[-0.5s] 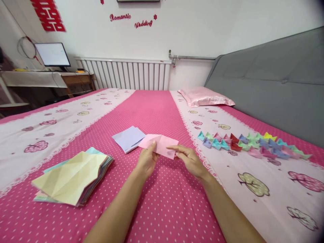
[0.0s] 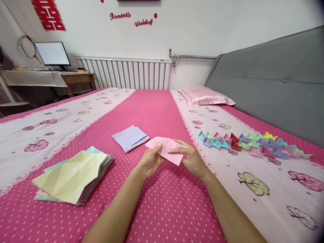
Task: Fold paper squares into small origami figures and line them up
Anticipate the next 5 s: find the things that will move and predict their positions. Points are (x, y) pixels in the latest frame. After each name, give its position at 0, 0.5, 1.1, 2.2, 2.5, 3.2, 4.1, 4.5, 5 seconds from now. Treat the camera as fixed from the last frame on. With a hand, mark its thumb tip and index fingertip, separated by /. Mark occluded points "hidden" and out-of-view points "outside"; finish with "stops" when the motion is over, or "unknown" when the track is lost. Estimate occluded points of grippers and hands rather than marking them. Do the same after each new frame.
pink origami paper: (166, 148) (165, 145) (164, 144) (169, 143) (166, 141) (168, 142) (172, 155) (174, 149) (175, 147)
left hand: (162, 145)/(166, 141) (166, 145)/(171, 145) (172, 152)/(174, 148) (172, 150)/(171, 150) (169, 148)/(168, 148) (168, 148)/(167, 151) (168, 154)/(169, 146) (174, 162)/(173, 145) (174, 162)/(174, 143)
right hand: (175, 156)/(169, 150) (175, 151)/(173, 152) (174, 150)/(181, 151) (177, 148)/(176, 149) (175, 150)/(174, 149) (177, 152)/(176, 146) (180, 155)/(176, 154) (178, 153)/(178, 154) (179, 153)/(178, 149)

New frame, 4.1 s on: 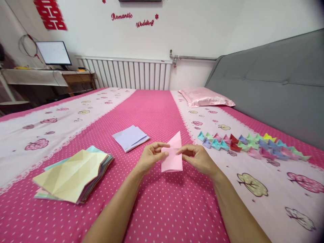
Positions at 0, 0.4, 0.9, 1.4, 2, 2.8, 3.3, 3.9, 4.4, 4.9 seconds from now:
pink origami paper: (172, 155) (174, 149) (175, 147) (174, 139) (173, 141) (172, 142) (172, 141) (170, 148) (168, 150) (172, 140)
left hand: (168, 154)/(169, 146) (174, 162)/(173, 145) (174, 162)/(173, 143) (165, 152)/(166, 133) (165, 145)/(166, 142) (170, 150)/(172, 142) (172, 152)/(168, 137) (170, 152)/(169, 151) (169, 151)/(168, 149) (170, 149)/(169, 153)
right hand: (180, 155)/(176, 154) (178, 153)/(178, 154) (179, 153)/(178, 149) (181, 152)/(176, 145) (179, 151)/(176, 148) (180, 149)/(180, 151) (178, 147)/(185, 149) (178, 152)/(183, 142) (180, 151)/(181, 144) (184, 145)/(184, 142)

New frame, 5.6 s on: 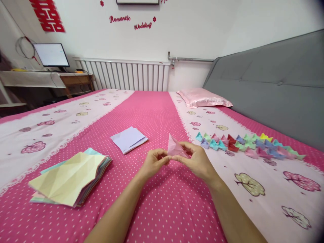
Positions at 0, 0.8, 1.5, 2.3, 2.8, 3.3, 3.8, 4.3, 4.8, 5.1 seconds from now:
pink origami paper: (175, 148) (173, 150) (176, 154) (179, 155) (173, 153) (172, 158) (162, 184) (160, 184) (160, 189) (161, 186)
left hand: (173, 157)/(170, 161) (167, 148)/(166, 152) (169, 150)/(168, 154) (177, 152)/(182, 146) (169, 150)/(169, 139) (171, 151)/(170, 142) (159, 181)/(161, 173) (161, 201)/(159, 182) (160, 208)/(153, 186) (157, 205)/(155, 184)
right hand: (173, 156)/(175, 148) (178, 145)/(173, 151) (180, 144)/(175, 142) (177, 151)/(176, 144) (183, 152)/(171, 146) (175, 154)/(174, 152) (163, 181)/(160, 174) (161, 194)/(160, 175) (161, 201)/(166, 175) (166, 202)/(164, 173)

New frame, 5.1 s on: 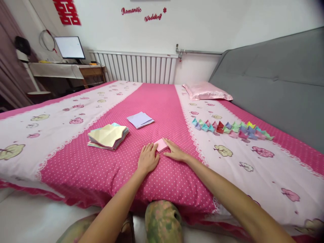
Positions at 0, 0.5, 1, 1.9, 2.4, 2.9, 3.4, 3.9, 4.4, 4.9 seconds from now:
pink origami paper: (161, 145) (164, 143) (169, 151) stops
left hand: (158, 153)/(157, 144) (160, 148)/(163, 141) (166, 157)/(169, 151) (160, 155)/(167, 149) (163, 153)/(167, 149) (163, 153)/(166, 150) (162, 150)/(163, 150) (161, 149)/(159, 151) (166, 150)/(169, 153) (163, 152)/(166, 155)
right hand: (163, 153)/(163, 139) (169, 146)/(163, 143) (174, 156)/(171, 150) (174, 155)/(172, 150) (174, 155)/(172, 150) (174, 151)/(173, 152) (176, 152)/(176, 153) (175, 151)/(177, 153) (174, 150)/(172, 150) (171, 152)/(171, 151)

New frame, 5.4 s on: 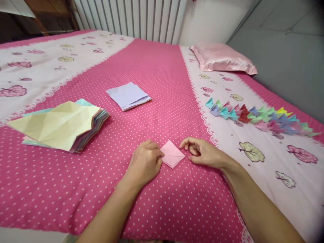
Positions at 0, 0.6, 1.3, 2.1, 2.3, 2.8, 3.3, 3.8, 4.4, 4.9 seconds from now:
pink origami paper: (172, 154) (170, 146) (168, 150) (168, 151) (168, 151) (167, 150) (167, 151) (168, 151) (165, 152) (170, 145)
left hand: (157, 156)/(164, 157) (162, 160)/(170, 145) (162, 151)/(162, 142) (156, 150)/(162, 147) (155, 151)/(162, 150) (160, 153)/(159, 154) (164, 158)/(163, 151) (163, 158)/(156, 153) (164, 158)/(160, 146) (173, 154)/(170, 151)
right hand: (189, 158)/(180, 149) (182, 149)/(178, 148) (176, 152)/(174, 142) (177, 152)/(174, 148) (178, 153)/(170, 150) (174, 158)/(166, 153) (171, 162)/(169, 152) (175, 160)/(179, 156) (173, 156)/(173, 142) (177, 152)/(174, 145)

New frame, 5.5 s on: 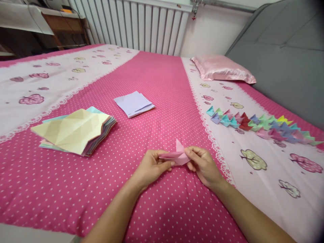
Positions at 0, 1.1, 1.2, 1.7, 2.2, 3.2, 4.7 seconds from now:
pink origami paper: (177, 155) (172, 151) (172, 151) (169, 151) (169, 151) (180, 156) (176, 157)
left hand: (179, 164)/(181, 158) (177, 159)/(174, 153) (178, 160)/(175, 156) (175, 155)/(174, 161) (176, 155)/(174, 159) (174, 153)/(175, 160) (178, 161)/(179, 158)
right hand: (185, 151)/(185, 157) (180, 156)/(179, 165) (180, 156)/(180, 166) (177, 159)/(178, 154) (182, 154)/(180, 158) (181, 156)/(183, 152) (182, 159)/(179, 158)

